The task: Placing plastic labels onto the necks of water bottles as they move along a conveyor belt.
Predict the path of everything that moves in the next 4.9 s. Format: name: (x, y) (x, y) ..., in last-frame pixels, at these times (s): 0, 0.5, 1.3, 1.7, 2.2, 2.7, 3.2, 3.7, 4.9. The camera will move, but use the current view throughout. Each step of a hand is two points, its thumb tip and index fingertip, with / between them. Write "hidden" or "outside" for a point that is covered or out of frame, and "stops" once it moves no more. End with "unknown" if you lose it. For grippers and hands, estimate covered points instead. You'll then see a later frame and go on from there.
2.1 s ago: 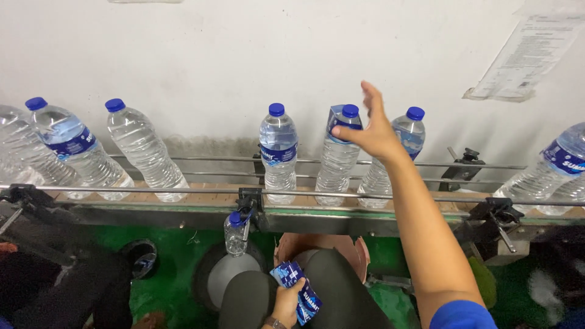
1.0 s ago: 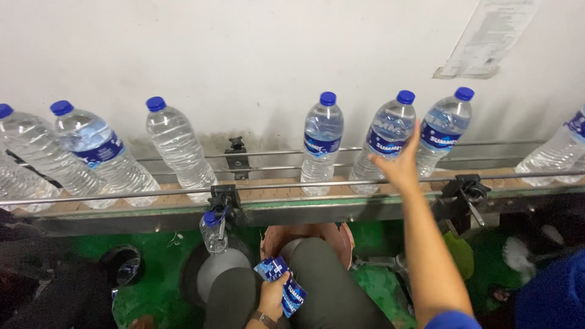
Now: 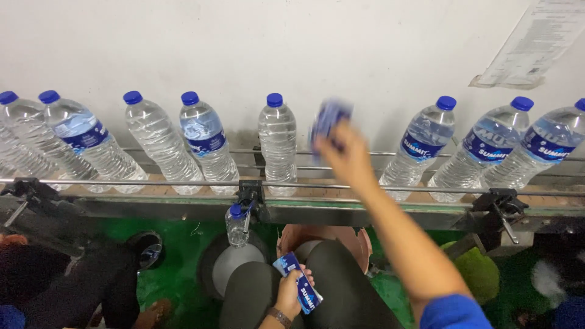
blue plastic sleeve label: (331, 126) (308, 114) (376, 140) (422, 146) stops
blue plastic sleeve label: hidden hidden hidden hidden (343, 129) (359, 117) (384, 148) outside outside
blue plastic sleeve label: hidden hidden hidden hidden hidden hidden hidden (307, 259) (391, 122)
right hand: (312, 149)/(313, 148) (308, 130)/(319, 83) (349, 156)/(405, 111) (343, 224)/(358, 210) (329, 164)/(325, 160) (336, 132)/(360, 83) (354, 160)/(411, 127) (307, 259)/(307, 260) (363, 132)/(425, 95)

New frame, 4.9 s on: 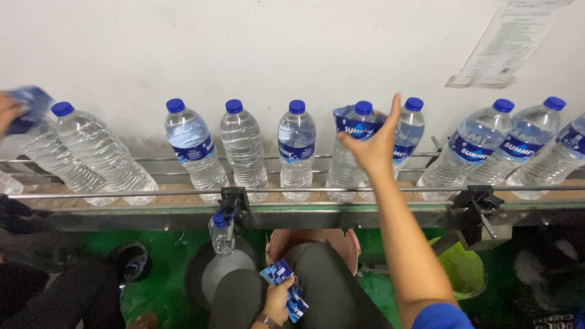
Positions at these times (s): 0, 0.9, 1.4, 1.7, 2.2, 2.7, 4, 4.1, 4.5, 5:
stack of blue plastic labels: (284, 287) (286, 290) (178, 153) (204, 171) (259, 265) (283, 263) (288, 296) (285, 295) (284, 293) (277, 288)
blue plastic sleeve label: (358, 124) (453, 121) (453, 121) (453, 121) (453, 121) (453, 121) hidden hidden hidden hidden
blue plastic sleeve label: hidden (296, 274) (343, 109) (382, 112) (412, 119) (539, 146) (539, 146) (539, 146) (539, 146) hidden
blue plastic sleeve label: hidden hidden hidden hidden hidden hidden (379, 135) (379, 147) (432, 147) (432, 147)
left hand: (293, 275)/(293, 275) (287, 268)/(291, 274) (214, 151)/(171, 143) (223, 175)/(199, 161) (271, 252)/(252, 256) (292, 249)/(283, 249) (295, 283)/(296, 287) (291, 284)/(291, 288) (291, 282)/(290, 285) (286, 271)/(289, 275)
right hand: (340, 132)/(398, 95) (297, 273)/(302, 275) (338, 119)/(339, 102) (355, 129)/(393, 78) (378, 134)/(444, 101) (400, 169)/(463, 144) (358, 141)/(415, 102) (361, 152)/(420, 115) (353, 217)/(377, 204) (283, 280)/(283, 280)

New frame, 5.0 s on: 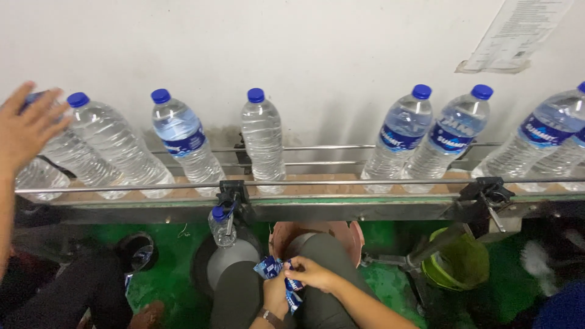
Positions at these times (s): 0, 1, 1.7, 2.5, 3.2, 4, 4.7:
stack of blue plastic labels: (279, 280) (296, 283) (292, 279) (289, 277) (292, 281) (290, 280) (286, 277)
blue plastic sleeve label: (292, 276) (356, 131) (397, 112) (530, 144) stops
blue plastic sleeve label: hidden hidden hidden hidden (352, 93) (403, 122) outside
left hand: (287, 262)/(291, 267) (302, 271)/(305, 265) (300, 268)/(298, 267) (297, 263)/(296, 262) (299, 268)/(302, 267) (297, 268)/(297, 267) (295, 261)/(290, 271)
right hand: (285, 271)/(285, 271) (357, 156)/(361, 158) (382, 128)/(425, 72) (320, 241)/(319, 242) (339, 106)/(349, 93) (381, 126)/(447, 93) (383, 191)/(414, 182)

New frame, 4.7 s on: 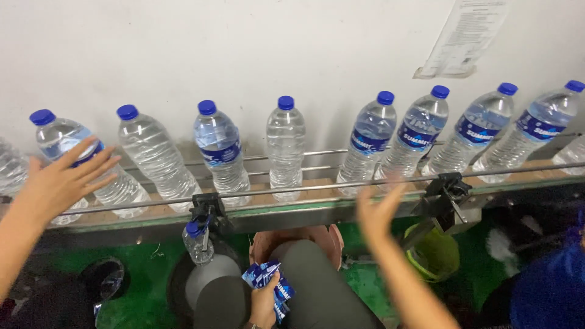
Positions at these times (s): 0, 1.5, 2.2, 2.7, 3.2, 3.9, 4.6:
blue plastic sleeve label: hidden (390, 146) (490, 133) stops
blue plastic sleeve label: hidden hidden (298, 251) (373, 112) (397, 132) (481, 143) (481, 143)
blue plastic sleeve label: hidden hidden hidden hidden hidden (290, 284) (360, 115)
left hand: (278, 270)/(274, 280) (283, 275)/(279, 275) (281, 270)/(285, 276) (283, 273)/(280, 273) stops
right hand: (359, 193)/(386, 182) (367, 148)/(427, 115) (300, 253)/(298, 253) (342, 121)/(347, 100) (363, 141)/(416, 105) (284, 283)/(283, 273) (342, 120)/(347, 93)

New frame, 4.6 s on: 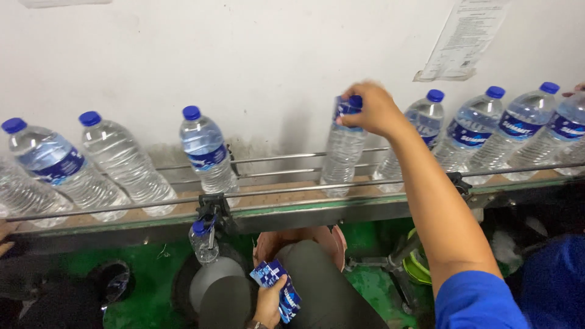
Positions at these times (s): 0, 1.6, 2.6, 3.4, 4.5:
blue plastic sleeve label: (348, 112) (534, 125) (534, 125) (534, 125) hidden
blue plastic sleeve label: hidden (284, 279) (301, 114) (364, 121) (424, 139)
left hand: (284, 275)/(283, 276) (59, 207)/(103, 203) (286, 273)/(281, 275) (290, 278)/(287, 283) (290, 273)/(291, 277)
right hand: (339, 122)/(344, 96) (280, 283)/(276, 281) (296, 129)/(293, 102) (346, 130)/(398, 95) (317, 203)/(314, 203)

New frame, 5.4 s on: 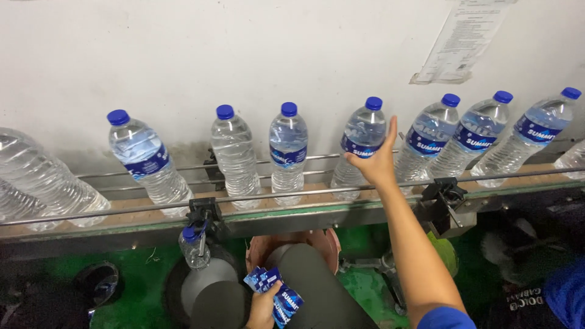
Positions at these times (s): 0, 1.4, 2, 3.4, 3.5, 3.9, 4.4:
blue plastic sleeve label: (362, 148) (467, 140) (467, 140) hidden hidden hidden hidden
blue plastic sleeve label: hidden (334, 120) (378, 143) (464, 154) stops
blue plastic sleeve label: hidden hidden hidden (291, 123) (301, 123) (335, 158) (365, 152)
right hand: (346, 152)/(400, 114) (329, 131)/(338, 94) (359, 150)/(412, 118) (281, 140)/(286, 104) (289, 141)/(309, 89) (320, 164)/(363, 124) (279, 283)/(287, 289)

